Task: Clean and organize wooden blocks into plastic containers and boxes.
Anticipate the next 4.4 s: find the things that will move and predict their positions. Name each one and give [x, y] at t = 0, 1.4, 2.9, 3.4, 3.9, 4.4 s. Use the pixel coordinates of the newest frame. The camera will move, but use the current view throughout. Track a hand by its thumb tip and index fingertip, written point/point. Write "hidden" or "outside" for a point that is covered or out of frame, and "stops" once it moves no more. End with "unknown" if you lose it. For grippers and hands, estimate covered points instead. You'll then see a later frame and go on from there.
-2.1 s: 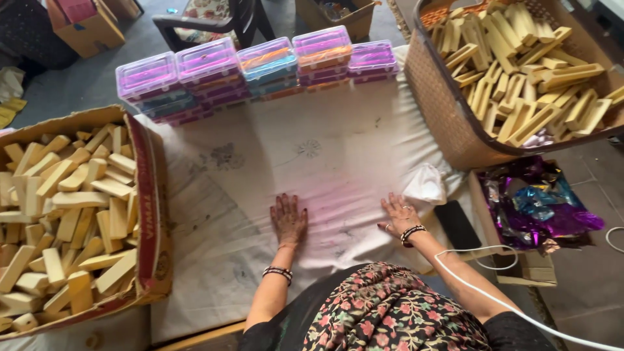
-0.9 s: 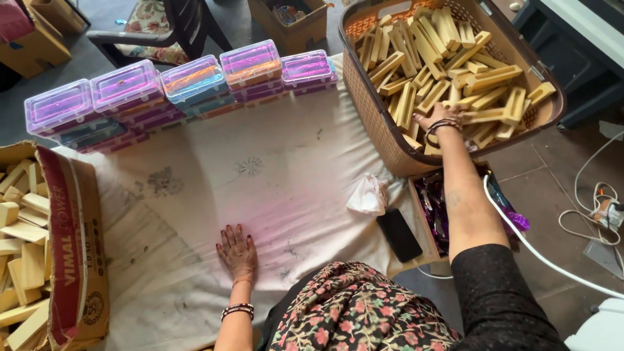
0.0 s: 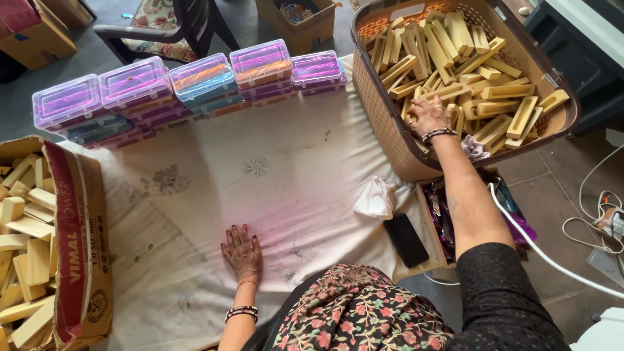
slotted wooden block: hidden [432, 111] [446, 84] [327, 174] [317, 210] [317, 210]
slotted wooden block: hidden hidden [466, 89] [339, 164] [338, 201] [338, 201]
right hand: [406, 123]/[408, 113] [443, 129]/[456, 124] [460, 116]/[475, 106] [345, 179]/[355, 176] [402, 140]/[401, 135] [478, 121]/[487, 119]

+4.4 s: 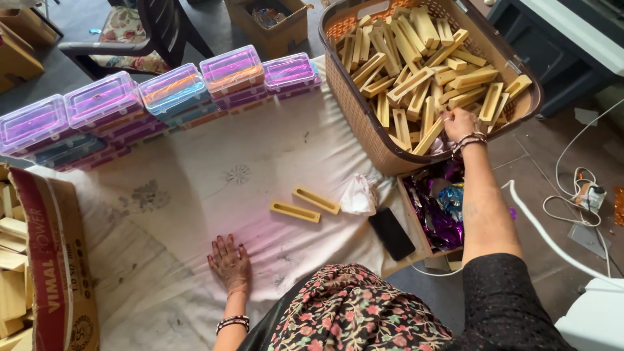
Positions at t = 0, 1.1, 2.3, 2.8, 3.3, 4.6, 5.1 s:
pair of slotted wooden blocks: hidden hidden [444, 98] [412, 84] [404, 83] [327, 182] [327, 182]
slotted wooden block: hidden hidden hidden hidden hidden [437, 94] [426, 85]
right hand: [444, 112]/[453, 110] [416, 128]/[435, 107] [437, 95]/[440, 86] [401, 104]/[392, 88] [393, 93]/[404, 79] [421, 123]/[434, 119] [402, 106]/[426, 88]

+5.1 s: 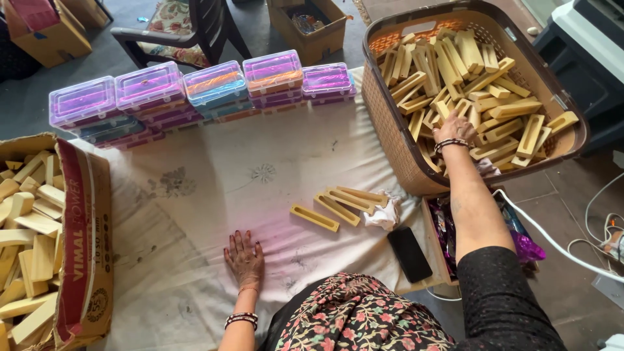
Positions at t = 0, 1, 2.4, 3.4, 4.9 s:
white wiping cloth: [383, 214] [383, 214] [383, 214] [380, 205] [324, 227]
slotted wooden block: [337, 209] [337, 209] [299, 220] [349, 188] [349, 188]
slotted wooden block: [444, 111] [358, 179] stops
slotted wooden block: [460, 109] [298, 241] [304, 239] [304, 239] [306, 228]
left hand: [257, 244]/[247, 230] [250, 247]/[241, 233] [249, 247]/[239, 234] [249, 245]/[239, 232] [292, 236]/[297, 242]
right hand: [433, 128]/[459, 112] [300, 249]/[299, 232] [306, 232]/[304, 220] [347, 196]/[346, 184] [331, 232]/[328, 219]

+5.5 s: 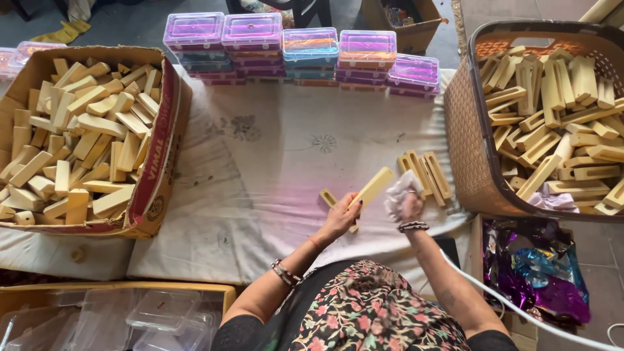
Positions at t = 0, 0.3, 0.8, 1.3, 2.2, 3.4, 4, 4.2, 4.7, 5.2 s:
white wiping cloth: [402, 194] [388, 186] [397, 195] [391, 221] [404, 192] [393, 189] [409, 202] [393, 214] [398, 209] [402, 191]
slotted wooden block: [333, 205] [333, 205] [333, 205] [333, 205] [333, 205] [333, 205] [333, 205] [333, 205] [346, 206] [375, 208]
slotted wooden block: [371, 189] [388, 189] [346, 196] [345, 200] [374, 206] [357, 198] [373, 194] [366, 176] stops
left hand: [360, 201]/[362, 197] [375, 212]/[374, 195] [339, 206]/[340, 208] [337, 209]/[339, 209] [352, 212]/[361, 213] [350, 208]/[349, 211] [366, 204]/[364, 201] [355, 199]/[350, 178] [332, 215]/[328, 213] [359, 213]/[355, 227]
right hand: [400, 188]/[395, 195] [388, 173]/[382, 177] [407, 182]/[405, 185] [379, 239]/[377, 215] [408, 182]/[401, 186] [378, 188]/[390, 184] [407, 193]/[410, 196] [381, 219]/[391, 205] [393, 209]/[396, 203] [399, 187]/[397, 189]

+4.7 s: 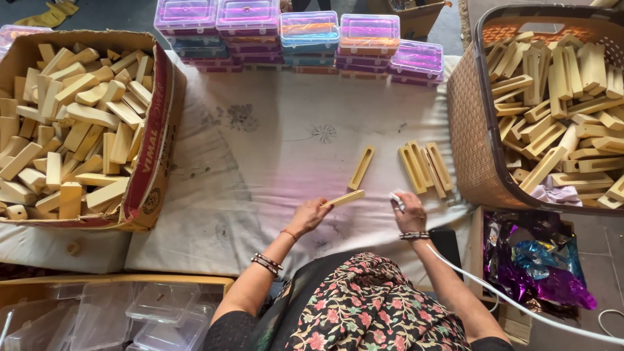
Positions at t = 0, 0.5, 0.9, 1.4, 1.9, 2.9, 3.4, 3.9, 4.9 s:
white wiping cloth: [397, 201] [402, 183] [396, 197] [391, 210] [391, 211] [390, 210] [391, 211] [392, 212] [407, 192]
slotted wooden block: [344, 199] [373, 204] [392, 192] [398, 211] [399, 211] [399, 210] [399, 210] [401, 212] [387, 194]
left hand: [330, 207]/[326, 204] [358, 206]/[354, 219] [406, 225]/[413, 216] unknown
right hand: [392, 200]/[395, 195] [399, 179]/[397, 181] [386, 188]/[382, 187] [390, 198]/[390, 199] [391, 200]/[390, 201] [391, 199]/[390, 201] [391, 201]/[390, 202] [393, 200]/[392, 201] [430, 171]/[414, 171]

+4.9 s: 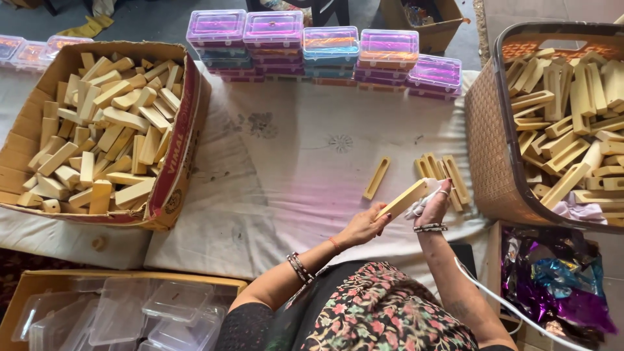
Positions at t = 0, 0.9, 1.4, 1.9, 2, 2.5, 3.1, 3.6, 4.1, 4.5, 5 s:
white wiping cloth: [422, 201] [420, 183] [418, 187] [385, 204] [403, 192] [383, 206] [404, 208] [400, 213] [408, 207] [384, 197] [386, 194]
slotted wooden block: [402, 200] [399, 203] [399, 203] [400, 199] [393, 209] [389, 196] [363, 200] [372, 213] [372, 213] hidden hidden
slotted wooden block: [376, 178] [376, 178] [376, 178] [376, 178] [376, 178] [376, 178] [376, 178] [374, 171] [352, 183] [398, 196] [397, 185]
left hand: [390, 215]/[388, 209] [382, 206]/[388, 211] [388, 223]/[386, 207] [382, 211]/[383, 222] [382, 210]/[384, 219] [372, 219]/[380, 209] [353, 211]/[348, 203] [367, 195]/[366, 174] [348, 190]/[347, 197] [379, 205]/[381, 215] [384, 207]/[382, 191]
right hand: [446, 180]/[429, 180] [425, 182]/[418, 182] [416, 178]/[412, 181] [385, 198]/[387, 197] [405, 188]/[406, 192] [377, 204]/[380, 201] [395, 211]/[401, 206] [396, 222]/[398, 206] [413, 209]/[410, 200] [387, 192]/[389, 189] [398, 184]/[384, 189]

